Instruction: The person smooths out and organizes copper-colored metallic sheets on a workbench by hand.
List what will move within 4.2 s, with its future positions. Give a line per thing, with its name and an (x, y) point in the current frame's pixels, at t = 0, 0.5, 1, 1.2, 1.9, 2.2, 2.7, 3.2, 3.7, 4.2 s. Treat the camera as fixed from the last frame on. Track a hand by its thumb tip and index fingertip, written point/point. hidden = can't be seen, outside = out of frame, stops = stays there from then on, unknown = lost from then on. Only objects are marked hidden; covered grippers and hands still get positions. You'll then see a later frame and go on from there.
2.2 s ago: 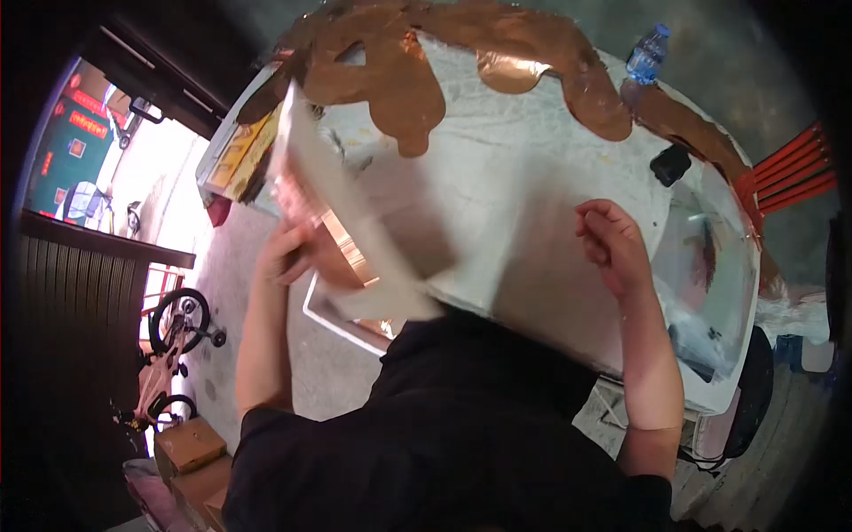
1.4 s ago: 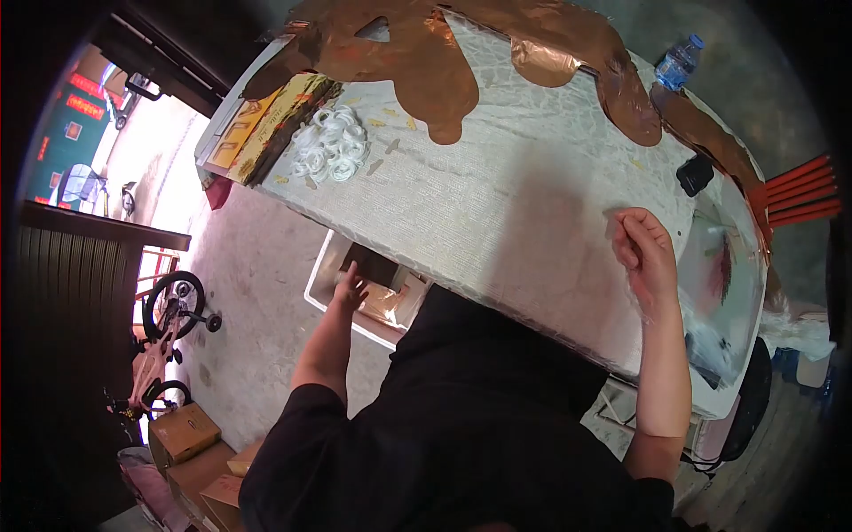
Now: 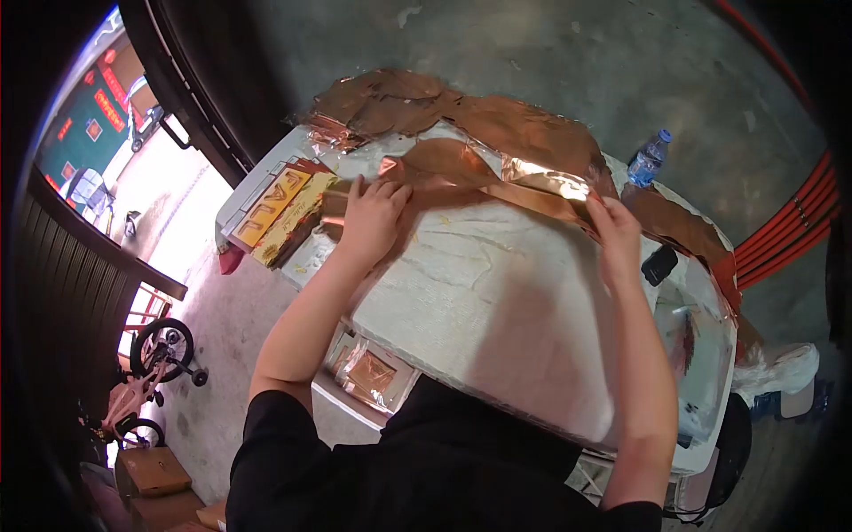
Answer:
copper foil letter A balloon: (459, 173) (497, 291) (500, 299) (497, 302) (505, 310) stops
stack of copper foil letter F balloons: (546, 144) (546, 144) (546, 144) (546, 144) (546, 144) (546, 144) (546, 144) (552, 143) (551, 120) (594, 112)
left hand: (401, 207)/(403, 184) (432, 333)/(427, 317) (474, 325)/(481, 294) (492, 255)/(488, 247) (520, 159)/(511, 165) (518, 158)/(512, 162) (525, 148)/(524, 147) (525, 144)/(524, 151) (497, 162)/(503, 145) (512, 152)/(504, 148)
right hand: (593, 198)/(585, 202) (643, 393)/(635, 373) (518, 308)/(527, 263) (516, 315)/(522, 269) (527, 259)/(527, 236) (542, 310)/(546, 281) (563, 262)/(567, 230) (548, 175)/(537, 139) (578, 132)/(577, 127) (618, 128)/(614, 131)

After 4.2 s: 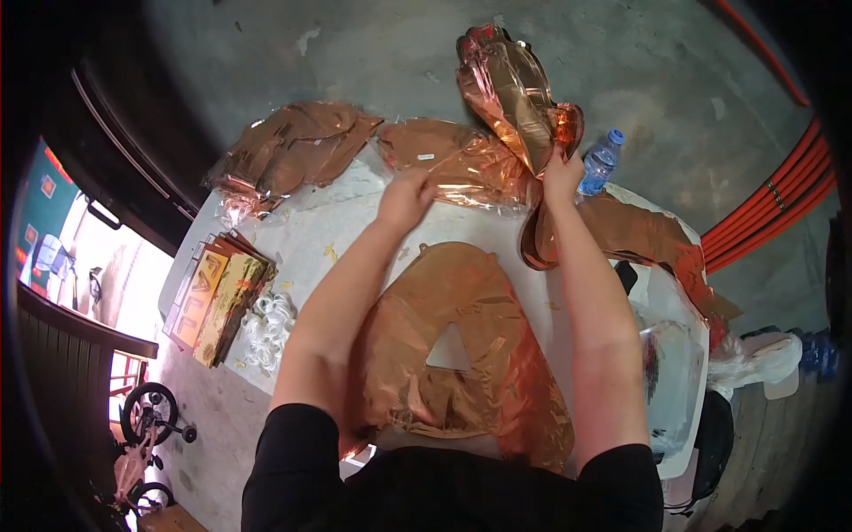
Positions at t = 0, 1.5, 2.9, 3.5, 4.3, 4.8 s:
stack of copper foil letter F balloons: (530, 117) (506, 194) stops
folded copper foil balloon bundle: (459, 162) (380, 319) (466, 306) (469, 341) (446, 303) (453, 296)
clear plastic bag: (459, 173) (371, 323) (464, 272) (448, 321) (413, 286) (419, 266)
left hand: (434, 188)/(425, 186) (279, 251)/(299, 218) (387, 325)/(388, 307) (418, 380)/(414, 348) (405, 351)/(407, 322) (361, 321)/(366, 308)
right hand: (559, 139)/(554, 142) (470, 267)/(461, 250) (536, 236)/(520, 205) (517, 242)/(492, 240) (491, 262)/(477, 235) (508, 252)/(499, 224)

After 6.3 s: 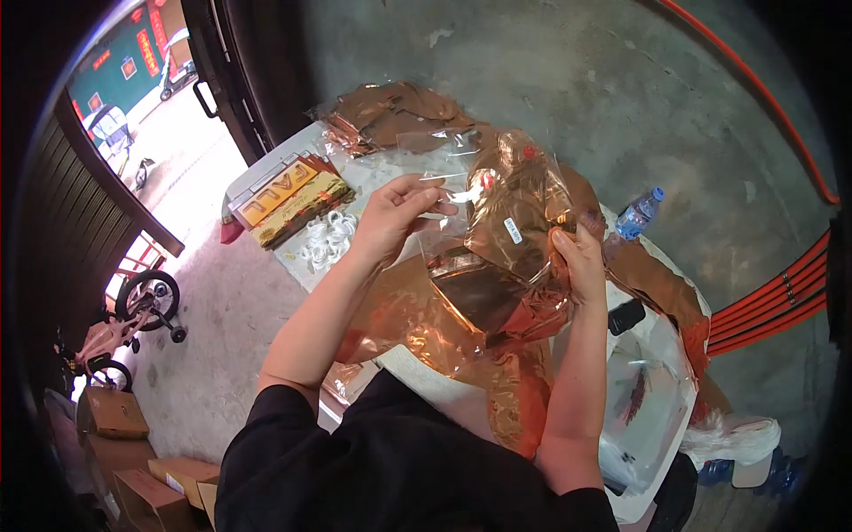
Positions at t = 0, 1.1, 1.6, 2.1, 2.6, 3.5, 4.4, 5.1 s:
folded copper foil balloon bundle: (506, 246) (505, 263) (499, 256) (497, 254) (483, 255) (495, 292) (562, 246) (557, 253)
clear plastic bag: (479, 219) (475, 236) (468, 235) (468, 235) (460, 233) (468, 257) (475, 221) (505, 225)
left hand: (434, 191)/(442, 180) (415, 174)/(446, 167) (425, 175)/(429, 176) (414, 179)/(417, 173) (407, 175)/(417, 172) (442, 191)/(455, 189) (365, 158)/(384, 157) (450, 210)/(464, 206)
right hand: (554, 235)/(549, 226) (547, 243)/(541, 232) (548, 236)/(541, 225) (547, 237)/(539, 234) (531, 242)/(524, 233) (546, 228)/(534, 217) (634, 221)/(639, 214) (638, 223)/(642, 216)

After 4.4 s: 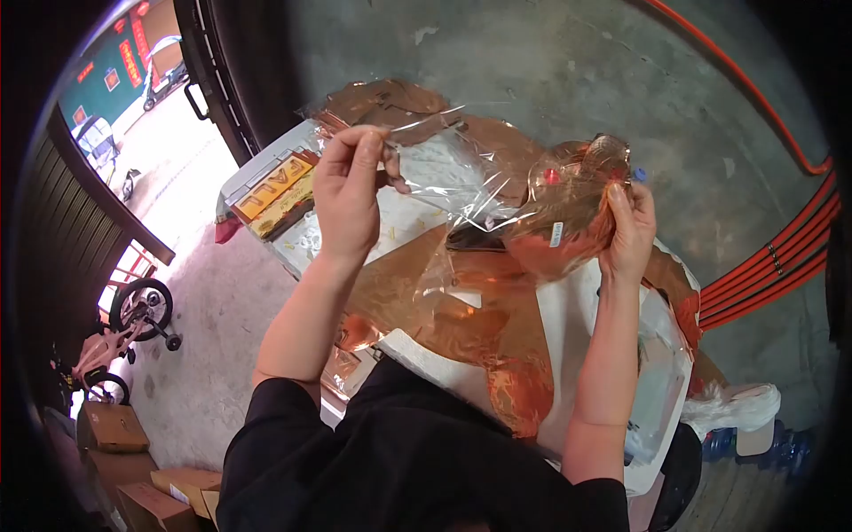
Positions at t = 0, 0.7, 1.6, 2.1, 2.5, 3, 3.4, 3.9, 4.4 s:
folded copper foil balloon bundle: (552, 217) (544, 226) (555, 226) (552, 227) (551, 230) (540, 231) (537, 236) stops
clear plastic bag: (473, 193) (498, 201) (507, 197) (505, 204) (498, 206) (494, 212) (488, 212) (477, 222) (471, 187)
left hand: (373, 137)/(389, 136) (447, 188)/(460, 184) (443, 192)/(462, 191) (455, 204)/(459, 209) (429, 200)/(446, 194) (464, 237)/(477, 215) (429, 188)/(445, 181) (444, 190)/(466, 192) (431, 144)/(436, 144)
right hand: (617, 190)/(621, 184) (621, 195)/(624, 189) (625, 201)/(628, 190) (623, 206)/(626, 193) (621, 207)/(626, 205) (606, 202)/(610, 196) (602, 209)/(605, 197) (604, 202)/(607, 197) (601, 200)/(608, 196)

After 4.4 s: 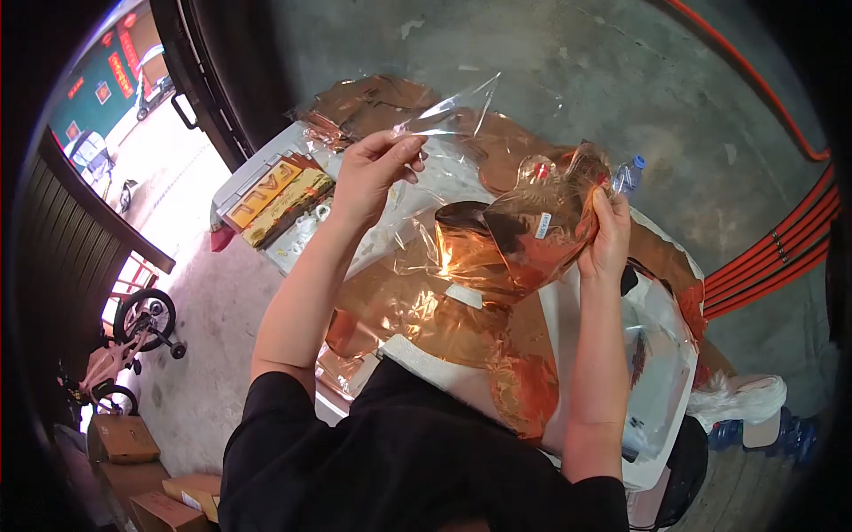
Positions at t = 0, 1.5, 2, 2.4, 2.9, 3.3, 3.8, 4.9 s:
folded copper foil balloon bundle: (524, 231) (510, 228) (473, 260) stops
clear plastic bag: (459, 186) (475, 188) (453, 278) (458, 291) (459, 299) (474, 301) (464, 301) (466, 297)
left hand: (414, 143)/(420, 143) (445, 111)/(446, 115) (492, 332)/(506, 323) (437, 350)/(446, 326) (389, 300)/(391, 288) (381, 314)/(386, 303) (385, 300)/(384, 298) (486, 326)/(500, 314)
right hand: (599, 193)/(605, 189) (596, 195)/(594, 175) (599, 240)/(606, 223) (517, 339)/(517, 310) (529, 330)/(532, 322) (568, 320)/(566, 306) (560, 341)/(560, 337) (536, 326)/(532, 317)

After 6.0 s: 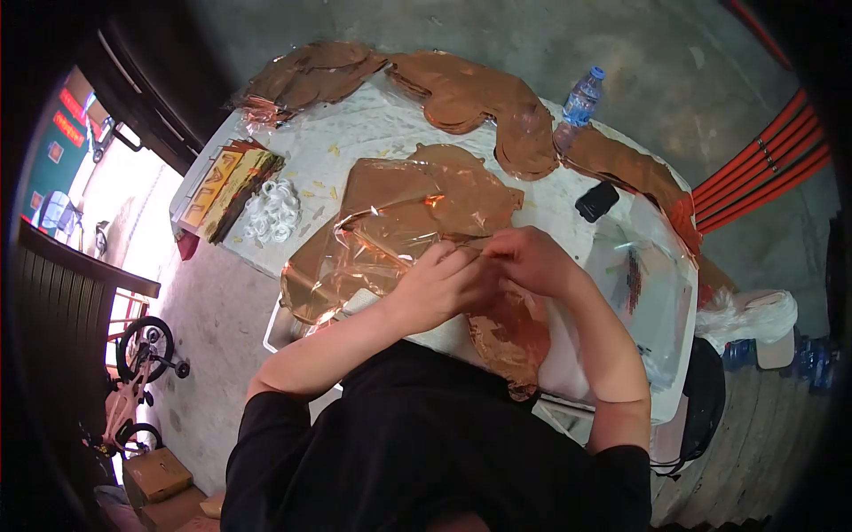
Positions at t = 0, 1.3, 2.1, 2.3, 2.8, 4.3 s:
folded copper foil balloon bundle: (433, 199) (433, 199) (433, 199) (433, 199) (427, 193) (657, 41)
clear plastic bag: (415, 237) (423, 234) (405, 231) (402, 230) (392, 238) (503, 266)
left hand: (469, 296)/(492, 280) (419, 309)/(429, 265) (402, 293)/(413, 276) (403, 299)/(410, 286) (410, 305)/(413, 299) (405, 179)/(394, 179)
right hand: (495, 266)/(486, 260) (482, 277)/(478, 262) (412, 265)/(410, 251) (414, 250)/(412, 237) (420, 229)/(418, 222) (705, 71)/(702, 59)

